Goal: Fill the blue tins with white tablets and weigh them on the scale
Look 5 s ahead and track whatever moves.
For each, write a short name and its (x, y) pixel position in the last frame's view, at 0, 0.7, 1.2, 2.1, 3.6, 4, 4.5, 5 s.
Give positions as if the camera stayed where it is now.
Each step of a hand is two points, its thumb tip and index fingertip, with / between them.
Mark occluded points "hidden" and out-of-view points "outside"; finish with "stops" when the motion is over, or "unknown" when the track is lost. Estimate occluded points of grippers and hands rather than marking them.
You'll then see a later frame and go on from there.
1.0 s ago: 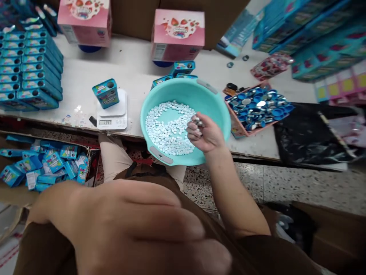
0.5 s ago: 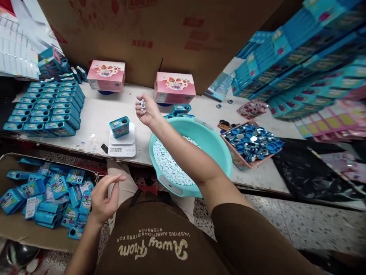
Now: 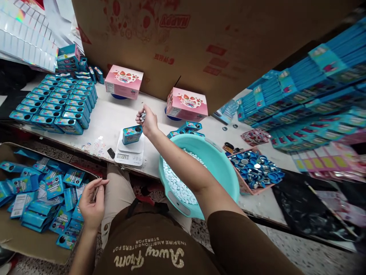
left hand: (102, 186)/(101, 181) (101, 183)/(99, 178) (101, 182)/(100, 178) (104, 182)/(103, 178) (104, 182)/(103, 178) (103, 182)/(102, 178) (104, 182)/(103, 178) (111, 181)/(110, 178)
right hand: (144, 103)/(142, 112) (139, 101)/(137, 115) (141, 103)/(139, 115) (150, 100)/(146, 112) (132, 116)/(128, 123) (133, 133)/(133, 134) (146, 127)/(147, 128) (171, 173)/(174, 169)

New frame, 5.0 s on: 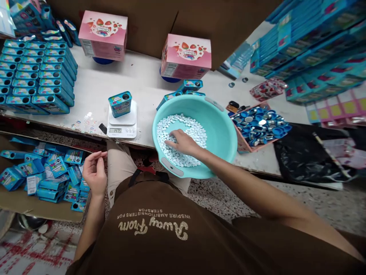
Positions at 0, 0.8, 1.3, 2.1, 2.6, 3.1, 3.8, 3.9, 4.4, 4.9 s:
handful of white tablets: hidden (172, 147) (188, 139) (136, 82) (129, 84) (125, 88) hidden hidden hidden hidden
left hand: (101, 157)/(100, 154) (104, 161)/(102, 158) (104, 161)/(103, 158) (98, 164)/(98, 161) (94, 164)/(94, 160) (94, 164)/(94, 161) (94, 163)/(94, 159) (95, 162)/(94, 159) (96, 156)/(94, 154) (101, 148)/(99, 145)
right hand: (165, 142)/(169, 137) (166, 148)/(169, 150) (185, 135)/(185, 137) (135, 70)/(133, 72) (128, 71)/(125, 78) (123, 62)/(121, 82) (120, 60)/(117, 83) (118, 61)/(116, 84) (135, 69)/(133, 77) (131, 95)/(120, 96)

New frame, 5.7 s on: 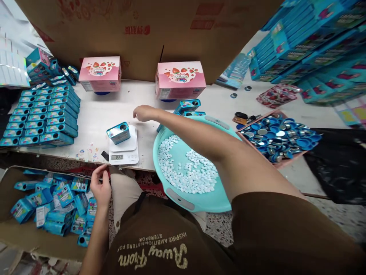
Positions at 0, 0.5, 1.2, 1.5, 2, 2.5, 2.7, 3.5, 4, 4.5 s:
blue tin: (118, 133) (118, 133) (121, 136) (79, 162) (83, 115) (82, 96) (83, 94) stops
blue tin: (169, 122) (169, 122) (169, 122) (169, 122) (169, 122) (169, 122) (169, 122) (169, 122) (169, 122) (165, 111)
left hand: (106, 171)/(105, 167) (106, 190)/(106, 186) (121, 142)/(118, 132) (82, 166)/(79, 157) (80, 119)/(80, 110) (81, 99)/(79, 90) (87, 96)/(80, 86) (120, 125)/(119, 125) (172, 128)/(171, 120) (165, 121)/(172, 108)
right hand: (136, 122)/(135, 120) (165, 121)/(158, 121) (205, 177)/(199, 171) (205, 171)/(201, 163) (196, 164)/(195, 159) (203, 155)/(200, 152) (203, 153)/(201, 151) (245, 178)/(235, 171) (254, 182)/(240, 174) (244, 185)/(232, 179)

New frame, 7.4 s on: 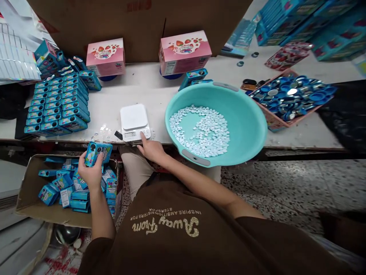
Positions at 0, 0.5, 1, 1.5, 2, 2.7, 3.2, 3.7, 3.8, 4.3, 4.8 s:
blue tin: (98, 154) (98, 153) (98, 151) (101, 150) (104, 148) (124, 112) (128, 110) (128, 110) (128, 110) (128, 110) (170, 96)
left hand: (101, 153)/(89, 152) (101, 151)/(90, 151) (102, 149)/(89, 149) (105, 148)/(92, 147) (110, 145)/(97, 144) (130, 114)/(120, 107) (124, 112)/(111, 102) (94, 128)/(103, 131) (95, 129)/(103, 132) (128, 121)/(113, 114) (170, 105)/(165, 92)
right hand: (138, 146)/(142, 132) (142, 142)/(142, 130) (143, 143)/(143, 128) (143, 146)/(142, 132) (148, 151)/(146, 137) (161, 168)/(153, 157) (246, 169)/(236, 171) (250, 144)/(241, 154) (246, 144)/(237, 154) (242, 144)/(235, 155) (252, 138)/(241, 150)

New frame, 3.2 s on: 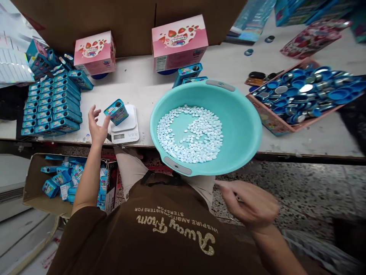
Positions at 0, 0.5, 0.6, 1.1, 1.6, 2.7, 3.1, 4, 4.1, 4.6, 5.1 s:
blue tin: (117, 112) (117, 112) (117, 112) (117, 112) (148, 104) (167, 108) (141, 100) (115, 113) (116, 113) (120, 114) (120, 114)
left hand: (108, 117)/(96, 107) (83, 133)/(93, 134) (84, 133)/(94, 134) (115, 126)/(101, 118) (146, 115)/(141, 102) (161, 114)/(169, 102) (146, 112)/(136, 102) (121, 119)/(111, 111) (117, 120)/(106, 111) (94, 131)/(98, 136) (95, 131)/(99, 136)
right hand: (220, 183)/(211, 184) (228, 157)/(221, 166) (224, 157)/(217, 166) (221, 156)/(215, 166) (232, 150)/(222, 161) (228, 150)/(218, 159) (226, 151)/(217, 161) (213, 154)/(208, 162) (213, 154)/(207, 163) (208, 154)/(204, 162) (205, 154)/(203, 162)

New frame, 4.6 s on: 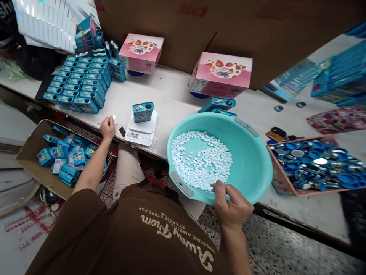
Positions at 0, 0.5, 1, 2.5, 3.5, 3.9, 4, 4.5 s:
blue tin: (143, 112) (143, 112) (145, 106) (138, 104) (141, 111) stops
left hand: (111, 117)/(113, 123) (112, 117)/(113, 124) (149, 111)/(142, 103) (141, 110)/(131, 101) (108, 115)/(113, 120) stops
right hand: (217, 181)/(209, 187) (215, 180)/(208, 186) (216, 179)/(209, 187) (219, 177)/(213, 187) (216, 179)/(211, 190) (214, 179)/(210, 188) (214, 178)/(209, 187) (178, 149)/(178, 142)

